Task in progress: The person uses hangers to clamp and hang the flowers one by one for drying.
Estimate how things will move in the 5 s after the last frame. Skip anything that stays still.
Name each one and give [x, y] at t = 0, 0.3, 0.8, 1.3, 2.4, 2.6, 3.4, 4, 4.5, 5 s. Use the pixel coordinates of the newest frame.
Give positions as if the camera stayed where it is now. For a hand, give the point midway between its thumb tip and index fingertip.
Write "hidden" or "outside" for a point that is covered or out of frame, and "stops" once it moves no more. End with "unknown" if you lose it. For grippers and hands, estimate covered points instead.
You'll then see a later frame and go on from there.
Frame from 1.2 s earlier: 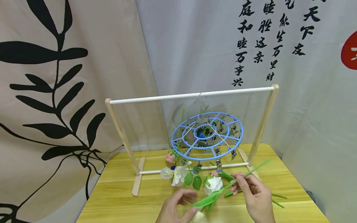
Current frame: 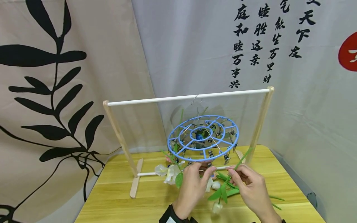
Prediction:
white tulip: [224, 187] [216, 189] [208, 190] [202, 191] [188, 185] [187, 184] [187, 182] [190, 180] [198, 183] [198, 181]
left hand: [212, 164] [208, 166] [200, 171] [192, 172] [186, 167] [186, 167] [188, 166] [191, 165] [195, 166] [196, 167]
right hand: [226, 174] [220, 176] [210, 178] [208, 178] [198, 172] [197, 173] [199, 173] [201, 168] [204, 166] [204, 167]

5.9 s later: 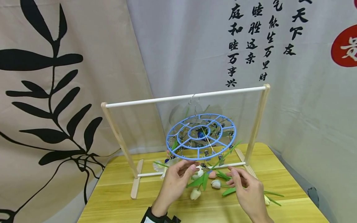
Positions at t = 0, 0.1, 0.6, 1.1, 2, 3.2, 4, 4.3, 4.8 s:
light blue tulip: [230, 187] [230, 187] [230, 187] [235, 187] [235, 191] [216, 203] [210, 202] [202, 201] [194, 199]
left hand: [195, 164] [194, 163] [192, 170] [191, 188] [197, 205] [212, 204] [206, 207] [200, 206] [192, 206]
right hand: [227, 169] [228, 170] [235, 185] [235, 189] [236, 189] [217, 199] [208, 194] [234, 168] [227, 157]

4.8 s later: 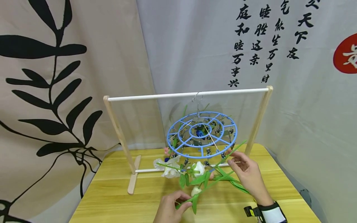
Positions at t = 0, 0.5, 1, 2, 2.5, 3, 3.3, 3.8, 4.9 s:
light blue tulip: [197, 196] [190, 195] [191, 194] [189, 198] [181, 197] [176, 190] [175, 185] [174, 182] [177, 180]
round blue clip hanger: [202, 133] [202, 133] [200, 134] [198, 138] [196, 139] [192, 139] stops
left hand: [190, 203] [185, 201] [185, 200] [185, 203] [178, 202] [176, 194] [177, 191] [176, 187] [178, 182]
right hand: [227, 157] [219, 159] [208, 166] [189, 175] [179, 176] [175, 177] [176, 174] [180, 173] [182, 172]

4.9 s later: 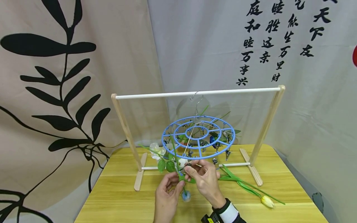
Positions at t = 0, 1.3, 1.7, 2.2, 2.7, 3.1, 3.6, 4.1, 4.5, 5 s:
light blue tulip: [180, 175] [185, 175] [190, 174] [185, 177] [176, 177] [169, 176] [158, 176] [154, 180] [153, 182] [148, 180]
round blue clip hanger: [197, 135] [198, 135] [198, 134] [198, 135] [196, 135] [192, 136] [185, 135] [182, 136] [181, 137] [178, 137]
left hand: [181, 177] [183, 176] [189, 174] [182, 177] [172, 176] [165, 176] [154, 177] [150, 182] [149, 183] [144, 181]
right hand: [185, 167] [187, 166] [192, 165] [197, 171] [209, 180] [215, 181] [218, 179] [225, 176] [229, 179] [239, 181]

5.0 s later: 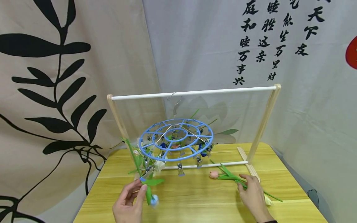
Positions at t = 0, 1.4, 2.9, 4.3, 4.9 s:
light blue tulip: [145, 181] [161, 173] [179, 164] stops
yellow tulip: [244, 185] [233, 181] [226, 180] [226, 172] [219, 168]
left hand: [141, 183] [166, 177] [188, 196] [208, 170] [198, 151]
right hand: [237, 180] [235, 181] [229, 184] [221, 174] [213, 173]

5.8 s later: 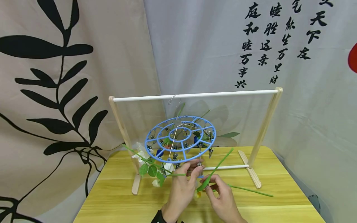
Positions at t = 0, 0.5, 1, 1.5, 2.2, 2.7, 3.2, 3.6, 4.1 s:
yellow tulip: [209, 178] [202, 179] [194, 179] [193, 179] [197, 180] [201, 182] [202, 182] [199, 179] [198, 178]
left hand: [200, 163] [192, 167] [186, 167] [188, 166] [189, 168] [192, 172] [191, 172] [190, 171] [190, 168]
right hand: [202, 183] [194, 186] [186, 186] [185, 187] [186, 187] [187, 185] [187, 189] [183, 189] [182, 190]

